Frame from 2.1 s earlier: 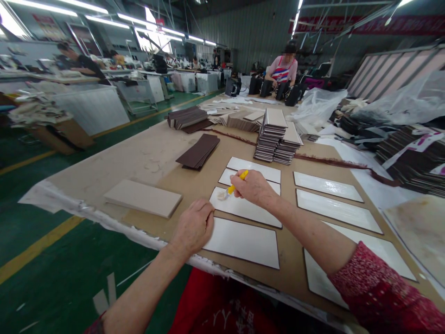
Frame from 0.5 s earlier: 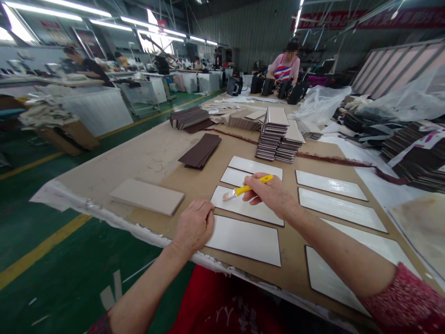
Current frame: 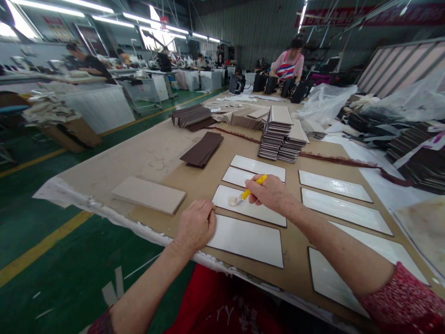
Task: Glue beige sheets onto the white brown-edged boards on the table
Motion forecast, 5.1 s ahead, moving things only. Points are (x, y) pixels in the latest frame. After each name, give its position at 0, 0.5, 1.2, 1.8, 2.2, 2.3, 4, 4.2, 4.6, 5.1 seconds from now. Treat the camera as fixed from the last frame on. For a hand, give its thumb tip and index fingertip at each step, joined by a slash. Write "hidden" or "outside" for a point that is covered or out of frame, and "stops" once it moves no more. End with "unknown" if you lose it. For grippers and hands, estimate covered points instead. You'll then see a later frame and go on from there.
yellow-handled glue brush: (246, 194) (247, 195) (307, 204) (259, 196) (240, 188) (252, 193) outside (419, 197) (358, 193) (343, 195)
right hand: (247, 182)/(248, 192) (249, 185)/(250, 197) (308, 195)/(307, 207) (258, 188)/(261, 201) (241, 181)/(241, 190) (254, 184)/(255, 194) (443, 204)/(436, 205) (415, 189)/(410, 192) (359, 183)/(358, 190) (344, 186)/(343, 194)

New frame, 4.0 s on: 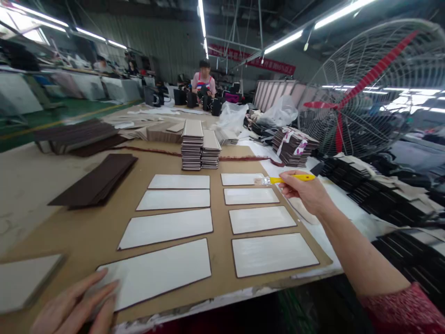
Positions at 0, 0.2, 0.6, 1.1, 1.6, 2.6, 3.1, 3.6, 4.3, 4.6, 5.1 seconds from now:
yellow-handled glue brush: (284, 179) (276, 173) (252, 180) (247, 183) (262, 180) (255, 179) (272, 184) (278, 184) (268, 170) (261, 170) (266, 169)
right hand: (280, 175)/(281, 175) (273, 169)/(273, 171) (251, 172)/(252, 178) (246, 177)/(247, 183) (259, 174)/(260, 180) (255, 174)/(254, 179) (272, 177)/(273, 187) (275, 179)/(277, 186) (268, 165)/(270, 170) (262, 167)/(262, 172) (264, 165)/(264, 170)

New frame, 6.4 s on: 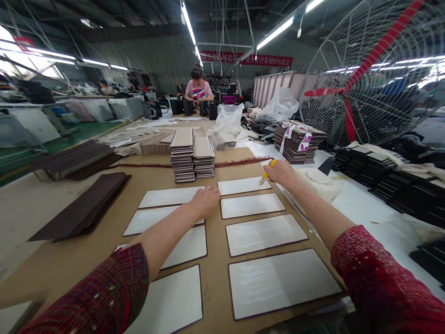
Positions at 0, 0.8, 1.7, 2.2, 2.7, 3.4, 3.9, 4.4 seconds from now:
yellow-handled glue brush: (267, 173) (241, 180) (96, 300) (116, 298) (183, 283) (114, 319) outside (173, 309)
left hand: (212, 201)/(220, 199) (129, 229)/(148, 221) outside outside outside outside outside outside
right hand: (266, 168)/(268, 175) (236, 174)/(237, 178) (75, 300)/(96, 298) (104, 292)/(113, 299) (172, 277)/(181, 286) (85, 332)/(118, 310) outside (160, 309)/(173, 314)

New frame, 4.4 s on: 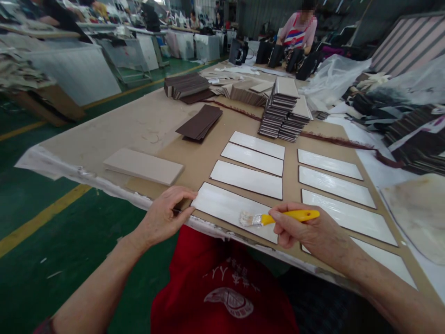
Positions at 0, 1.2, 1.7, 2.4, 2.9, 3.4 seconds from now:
yellow-handled glue brush: (277, 218) (274, 215) (230, 184) (252, 187) (221, 184) (226, 190)
right hand: (270, 212)/(271, 220) (263, 214)/(261, 220) (225, 179)/(224, 184) (242, 182)/(249, 190) (215, 178)/(219, 186) (218, 184)/(225, 194)

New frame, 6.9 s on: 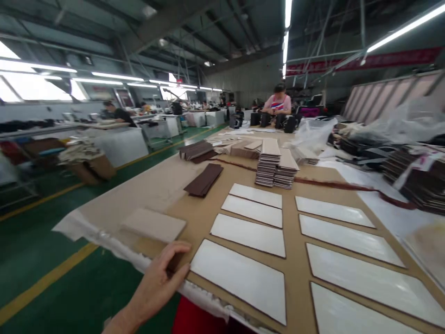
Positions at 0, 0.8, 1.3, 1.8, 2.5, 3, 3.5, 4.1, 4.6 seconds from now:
beige rectangular sheet: (154, 224) (157, 226) (156, 225) (206, 268) (277, 232) (245, 268) (232, 270) stops
left hand: (185, 263)/(188, 253) (152, 241)/(171, 215) (149, 238)/(169, 217) (212, 288)/(228, 251) (190, 239)/(197, 221) (184, 266)/(194, 248) (185, 266)/(193, 248) (190, 265)/(194, 248) (191, 266)/(198, 260)

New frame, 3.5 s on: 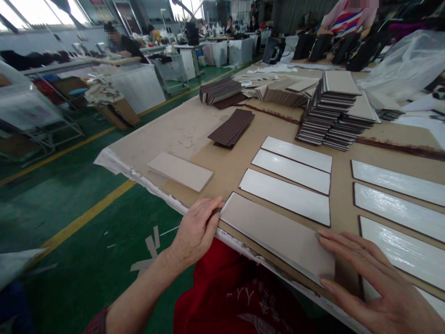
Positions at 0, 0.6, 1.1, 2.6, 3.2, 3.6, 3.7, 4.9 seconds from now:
beige rectangular sheet: (273, 232) (271, 231) (269, 232) (271, 231) (268, 230) (269, 233) (267, 232) outside
white brown-edged board: (269, 237) (269, 237) (269, 237) (269, 237) (269, 237) (269, 237) (269, 237) outside
left hand: (217, 216)/(225, 201) (222, 216)/(226, 201) (223, 217)/(230, 213) (225, 219)/(230, 215) (237, 255)/(245, 219) (234, 249)/(242, 218) (235, 248)/(243, 217) unknown
right hand: (324, 277)/(320, 240) (318, 274)/(314, 238) (318, 272)/(311, 241) (318, 277)/(309, 247) (287, 285)/(284, 247) (322, 293)/(319, 257) (333, 290)/(329, 251) outside

